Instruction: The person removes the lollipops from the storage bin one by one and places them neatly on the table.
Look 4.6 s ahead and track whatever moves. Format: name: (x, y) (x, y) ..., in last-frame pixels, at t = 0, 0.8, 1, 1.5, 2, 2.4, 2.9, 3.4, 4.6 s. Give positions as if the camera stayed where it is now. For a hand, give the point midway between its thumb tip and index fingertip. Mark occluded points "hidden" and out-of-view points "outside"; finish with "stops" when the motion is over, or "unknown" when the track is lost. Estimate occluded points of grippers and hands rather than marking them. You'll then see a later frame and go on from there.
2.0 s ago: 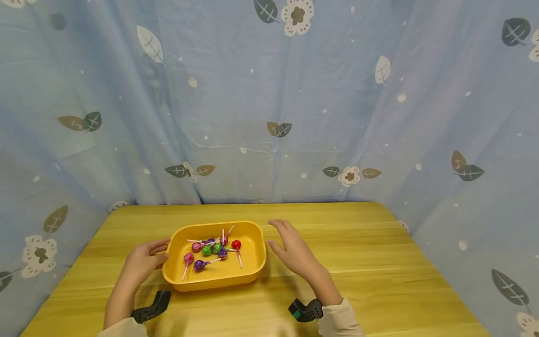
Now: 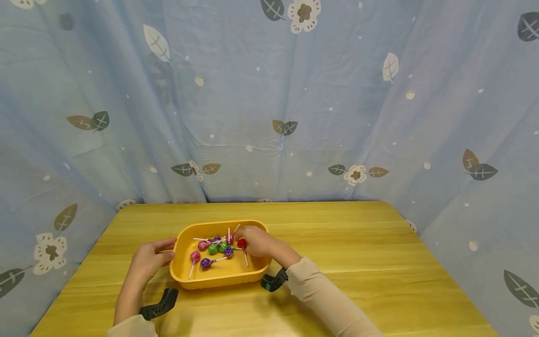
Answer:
red lollipop: (243, 245) (244, 246) (245, 245) (247, 244) (254, 242) (261, 239) (272, 238) (282, 235) (295, 231)
right hand: (238, 244) (239, 247) (240, 246) (243, 244) (248, 243) (255, 240) (267, 237) (275, 235) (292, 230)

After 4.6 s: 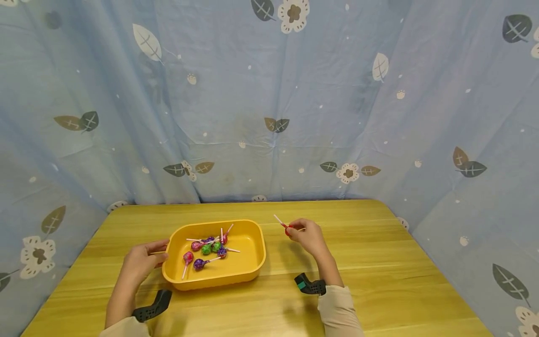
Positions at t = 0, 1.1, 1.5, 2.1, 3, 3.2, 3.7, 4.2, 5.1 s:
red lollipop: (288, 229) (288, 238) stops
right hand: (285, 229) (287, 236) (287, 239) (286, 239) (288, 236) (288, 235) (282, 231) (265, 230) (233, 232)

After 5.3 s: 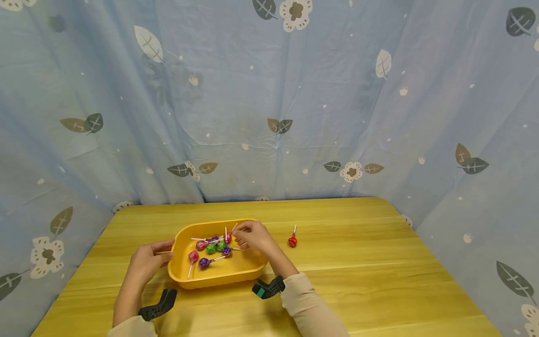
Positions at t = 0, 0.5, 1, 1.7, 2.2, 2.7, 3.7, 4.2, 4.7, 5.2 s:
purple lollipop: (227, 251) (227, 251) (227, 251) (226, 251) (227, 251) (230, 249) (248, 240) (263, 231) (277, 226) (286, 229)
right hand: (231, 234) (226, 236) (224, 236) (219, 247) (220, 245) (225, 241) (245, 231) (260, 224) (274, 220) (284, 222)

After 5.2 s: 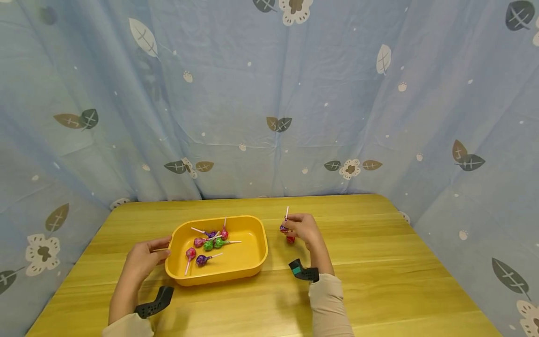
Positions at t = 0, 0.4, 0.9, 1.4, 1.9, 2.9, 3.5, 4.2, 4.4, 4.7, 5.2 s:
purple lollipop: (285, 227) (292, 230) (297, 234) (298, 238) stops
right hand: (282, 220) (290, 223) (295, 227) (295, 232) (294, 234) (297, 226) (282, 223) (259, 226) (251, 226) (238, 231) (221, 239)

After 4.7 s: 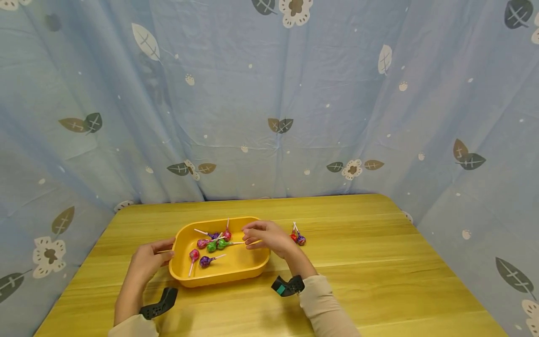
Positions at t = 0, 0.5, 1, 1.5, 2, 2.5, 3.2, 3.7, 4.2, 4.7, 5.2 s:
purple lollipop: (206, 261) (206, 261) (206, 261) (206, 261) (206, 261) (198, 261) (202, 257) (217, 244) (233, 235) (253, 227) (278, 220)
right hand: (241, 232) (224, 239) (212, 241) (203, 246) (197, 256) (195, 264) (199, 259) (214, 246) (230, 236) (250, 227) (275, 219)

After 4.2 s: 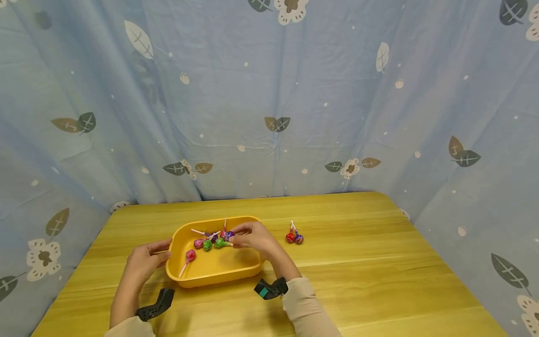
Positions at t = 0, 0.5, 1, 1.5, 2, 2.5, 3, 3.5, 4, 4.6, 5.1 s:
purple lollipop: (229, 236) (249, 227) (275, 220) (294, 220) (306, 219) (313, 225) (315, 228) (311, 234) (308, 237) stops
right hand: (227, 236) (247, 227) (273, 218) (291, 217) (304, 217) (314, 223) (314, 225) (311, 231) stops

